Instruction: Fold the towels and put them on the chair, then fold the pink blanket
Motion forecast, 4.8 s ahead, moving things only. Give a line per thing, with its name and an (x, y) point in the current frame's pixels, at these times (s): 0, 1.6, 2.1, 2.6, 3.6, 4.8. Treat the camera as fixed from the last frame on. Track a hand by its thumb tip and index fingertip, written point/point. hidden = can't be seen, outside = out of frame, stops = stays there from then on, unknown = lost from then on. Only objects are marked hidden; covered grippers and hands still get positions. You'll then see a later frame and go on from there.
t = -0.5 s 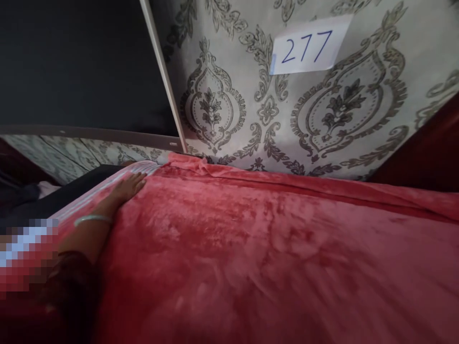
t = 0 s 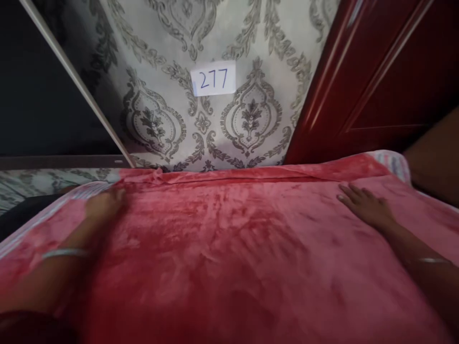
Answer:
pink fleece blanket: (229, 258) (243, 233) (248, 229) (248, 250) (213, 298) (251, 330)
right hand: (341, 194)/(340, 185) (335, 213)/(325, 197) outside/(450, 208) (434, 240)/(426, 217) outside (342, 287)/(328, 258)

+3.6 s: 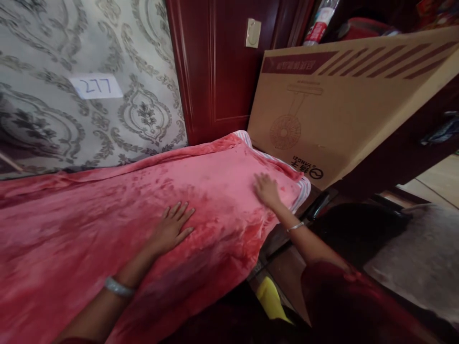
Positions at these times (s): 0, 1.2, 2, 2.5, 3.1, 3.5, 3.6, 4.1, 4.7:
pink fleece blanket: (133, 234) (166, 244) (142, 252) (139, 247) (136, 240) (153, 234) (151, 242) (172, 228) (151, 230)
left hand: (193, 228)/(194, 210) (69, 275)/(58, 260) (66, 273)/(56, 257) (62, 259)/(55, 246) (89, 239)/(83, 227) (86, 238)/(88, 226) (87, 238)/(87, 227) (100, 243)/(91, 231) outside
right hand: (253, 186)/(253, 178) (212, 203)/(210, 195) (217, 205)/(216, 194) (182, 209)/(181, 196) (201, 183)/(200, 177) unknown

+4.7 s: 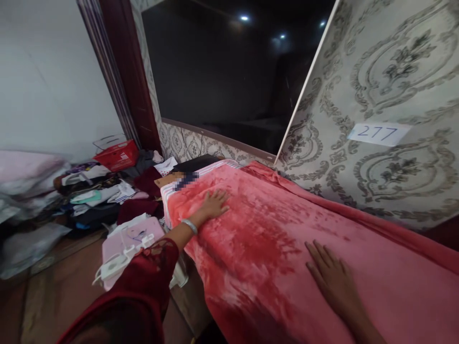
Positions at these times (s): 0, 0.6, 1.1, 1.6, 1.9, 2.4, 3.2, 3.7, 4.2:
pink fleece blanket: (316, 263) (310, 261) (310, 248) (316, 267) (317, 268) (309, 258) (316, 260) (308, 250) (305, 241)
left hand: (230, 208)/(231, 197) (249, 208)/(251, 197) (231, 184)/(231, 178) (254, 185)/(252, 178) (288, 209)/(291, 201) (253, 174)/(249, 168) (307, 224)/(311, 215) (232, 173)/(230, 167) (221, 166)/(219, 162)
right hand: (311, 263)/(306, 246) (309, 262)/(305, 245) (310, 264)/(305, 245) (307, 259)/(303, 241) (307, 258)/(303, 240) (305, 258)/(303, 239) (336, 240)/(338, 230) unknown

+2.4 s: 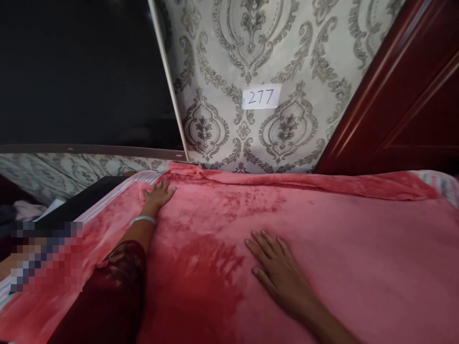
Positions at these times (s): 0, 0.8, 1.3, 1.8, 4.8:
pink fleece blanket: (258, 258) (265, 252) (257, 239) (250, 237) (278, 289)
left hand: (174, 188)/(169, 181) (244, 221)/(245, 206) (147, 198)/(144, 190) (127, 196)/(124, 191) unknown
right hand: (254, 268)/(245, 243) (272, 220)/(270, 206) unknown

